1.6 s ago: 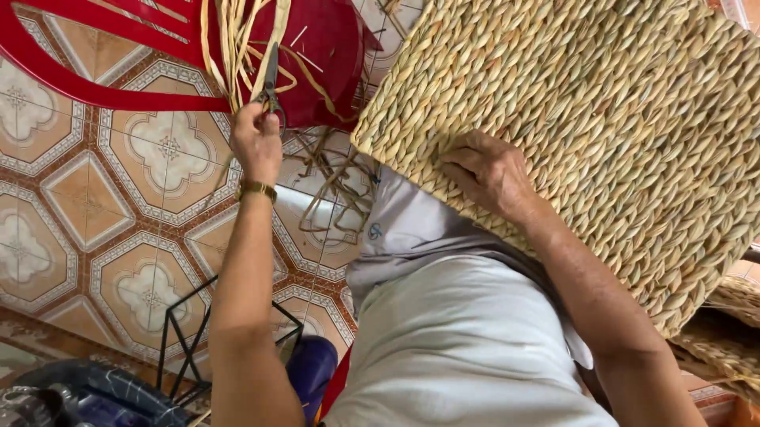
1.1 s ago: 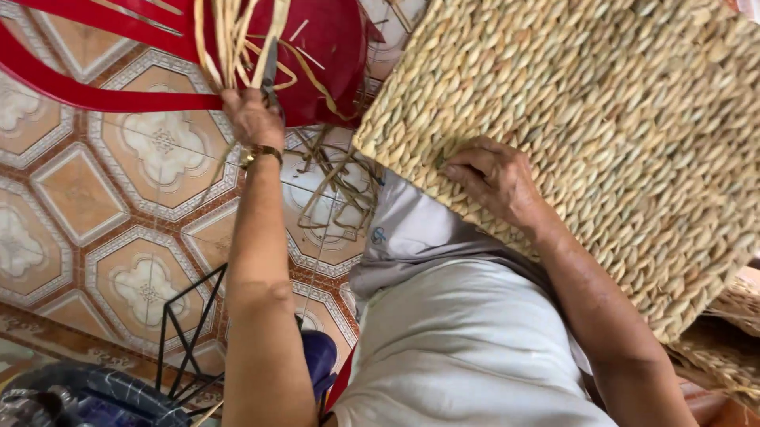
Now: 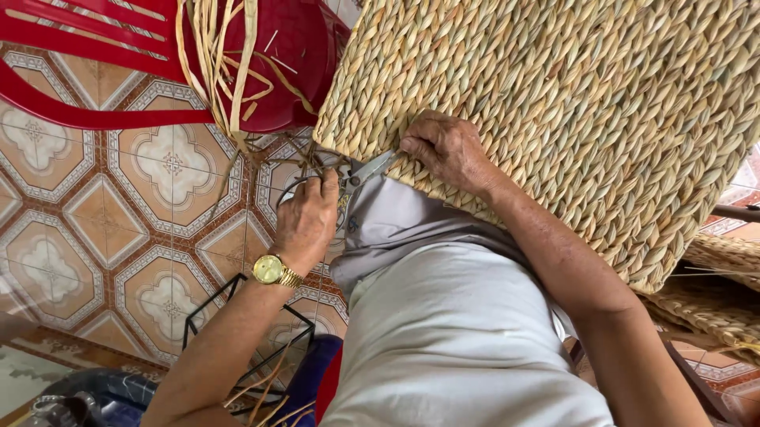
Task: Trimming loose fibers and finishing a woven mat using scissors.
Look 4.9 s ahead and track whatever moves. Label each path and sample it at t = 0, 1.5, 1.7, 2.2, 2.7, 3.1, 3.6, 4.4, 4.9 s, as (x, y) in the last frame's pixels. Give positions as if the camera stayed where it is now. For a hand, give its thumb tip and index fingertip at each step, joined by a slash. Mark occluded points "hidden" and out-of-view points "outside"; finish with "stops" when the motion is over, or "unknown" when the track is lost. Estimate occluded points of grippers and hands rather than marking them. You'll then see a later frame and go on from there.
metal scissors: (354, 180) (375, 200) (383, 207) (309, 120) (306, 122) (300, 184) (398, 142) (515, 67) (485, 71)
rectangular woven mat: (546, 95) (550, 102) (570, 84) (546, 92) (548, 108) (530, 124) (528, 113) (525, 114) (511, 117)
left hand: (325, 198)/(324, 167) (354, 232)/(352, 194) (361, 234)/(365, 203) (340, 143)/(327, 127) (337, 144)/(323, 126) (325, 197)/(310, 175) (379, 153)/(374, 124) (471, 78)/(484, 46) (460, 82)/(464, 62)
right hand: (401, 144)/(408, 141) (413, 168)/(412, 162) (427, 168)/(428, 160) (558, 190)/(565, 186) (750, 188)/(733, 209) (746, 135)/(753, 131) (573, 54)/(577, 55) (600, 27)/(582, 45) (685, 6)/outside

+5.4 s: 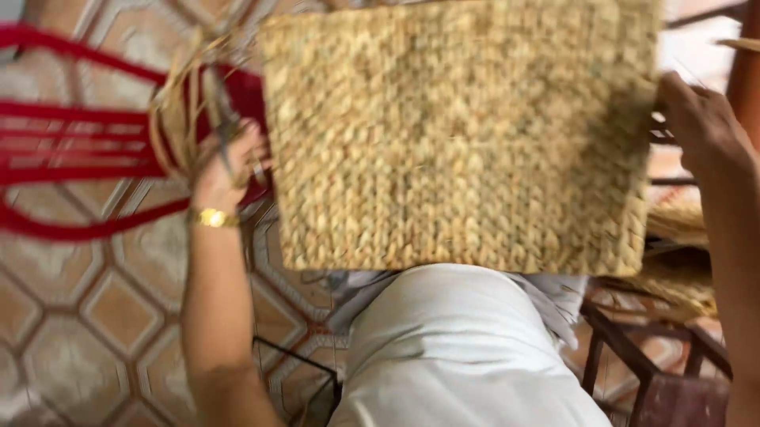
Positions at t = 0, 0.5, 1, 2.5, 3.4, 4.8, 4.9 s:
metal scissors: (222, 119) (225, 107) (141, 101) (418, 193) (595, 270) (498, 250) (499, 251)
rectangular woven mat: (461, 140) (465, 133) (467, 127) (429, 145) (443, 140) (448, 142) (451, 145)
left hand: (252, 129)/(251, 124) (241, 104)/(247, 108) (189, 108)/(171, 91) (412, 207)/(408, 182) (560, 262)/(561, 251) (472, 231)/(480, 227) (472, 230)/(481, 224)
right hand: (672, 75)/(663, 92) (717, 94)/(690, 98) unknown

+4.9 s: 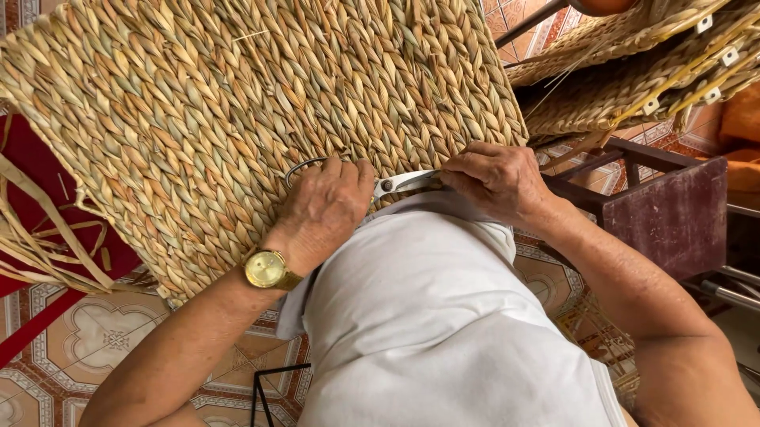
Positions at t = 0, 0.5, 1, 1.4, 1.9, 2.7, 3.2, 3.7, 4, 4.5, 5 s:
metal scissors: (385, 185) (327, 162) (302, 202) (316, 191) (329, 174) (323, 189) (330, 181) (295, 179) (338, 197) (346, 185) (364, 184)
rectangular woven mat: (271, 102) (252, 98) (253, 95) (247, 94) (245, 95) (244, 98) (248, 97) (243, 101) (245, 100) (255, 94) (249, 91)
left hand: (348, 179)/(353, 168) (298, 181)/(298, 161) (273, 231)/(271, 185) (284, 209)/(282, 177) (297, 181)/(294, 157) (293, 198)/(289, 174) (298, 192)/(295, 164) (271, 194)/(262, 168) (306, 200)/(305, 173) (307, 193)/(315, 163) (327, 186)/(333, 166)
right hand: (444, 174)/(446, 164) (500, 87)/(499, 64) (367, 144)/(363, 139) (368, 138)/(374, 137) (375, 130)/(372, 126) (392, 153)/(398, 147) (370, 150)/(384, 151) (416, 108)/(422, 124) (419, 148)/(407, 149) (413, 166)/(409, 162) (419, 160)/(417, 158)

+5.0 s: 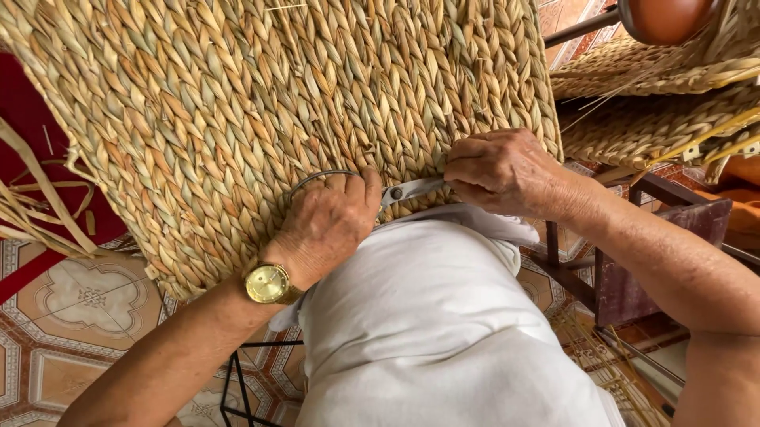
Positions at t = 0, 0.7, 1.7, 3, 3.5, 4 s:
metal scissors: (394, 193) (379, 172) (373, 148) (402, 152) (394, 175) (426, 165)
rectangular woven mat: (291, 81) (270, 100) (278, 101) (280, 92) (276, 100) (281, 104)
left hand: (356, 190)/(365, 171) (341, 175)/(346, 153) (335, 157)/(338, 128) (365, 154)/(364, 139) (354, 178)/(358, 159) (394, 164)/(387, 154)
right hand: (455, 177)/(454, 175) (435, 137)/(439, 130) (448, 135)/(463, 120) (488, 93)/(487, 101) (470, 118)/(475, 122) (508, 93)/(506, 100)

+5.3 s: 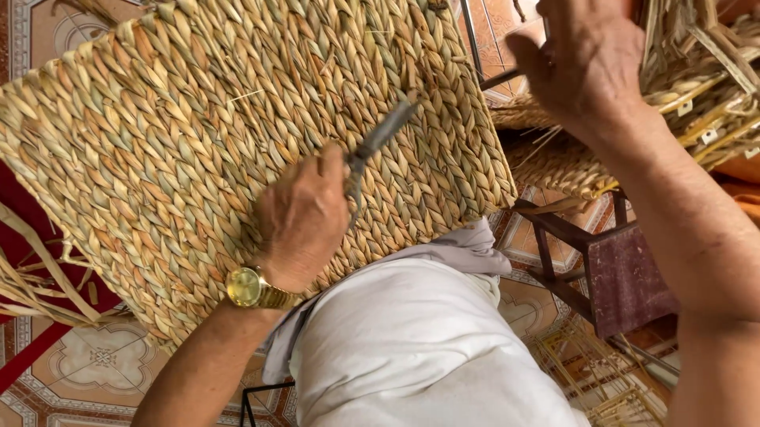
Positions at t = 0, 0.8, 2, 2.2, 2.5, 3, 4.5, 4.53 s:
metal scissors: (357, 159) (407, 139) (376, 94) (378, 92) (383, 90) (362, 139) (344, 93) (346, 91)
left hand: (343, 177)/(339, 167) (377, 155)/(370, 130) (343, 132)/(332, 89) (352, 124)/(335, 98) (349, 112)/(332, 93) (336, 162)/(321, 156) (319, 126)/(301, 90) (319, 125)/(300, 88)
right hand: (499, 55)/(516, 33) (463, 100)/(472, 102) (427, 34)/(438, 40) (425, 36)/(437, 42) (438, 23)/(446, 27) (436, 77)/(450, 82) (449, 5)/outside (438, 10)/outside

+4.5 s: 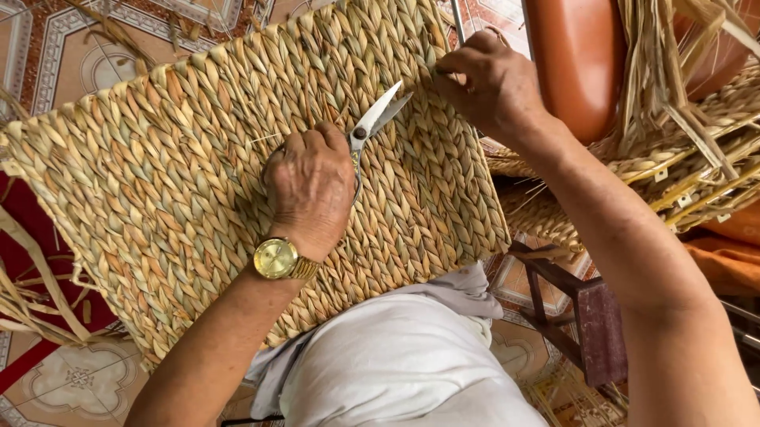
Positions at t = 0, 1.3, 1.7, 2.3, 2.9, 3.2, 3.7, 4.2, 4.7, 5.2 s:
metal scissors: (359, 134) (370, 118) (395, 99) (403, 87) (405, 108) (185, 120) (215, 104) (235, 56) (267, 207) (281, 189)
left hand: (332, 163)/(318, 130) (342, 138)/(330, 113) (366, 128)/(352, 86) (372, 101)/(357, 72) (370, 111)/(360, 93) (194, 135)/(180, 133) (189, 154)/(178, 126) (189, 82)/(198, 92) (237, 232)/(227, 203) (250, 218)/(241, 188)
right hand: (444, 69)/(444, 59) (451, 59)/(459, 68) (456, 51)/(464, 66) (451, 47)/(465, 68) (502, 3)/(494, 10) (477, 21)/(471, 24) (253, 5)/outside outside (309, 112)/(312, 98) (309, 131)/(319, 125)

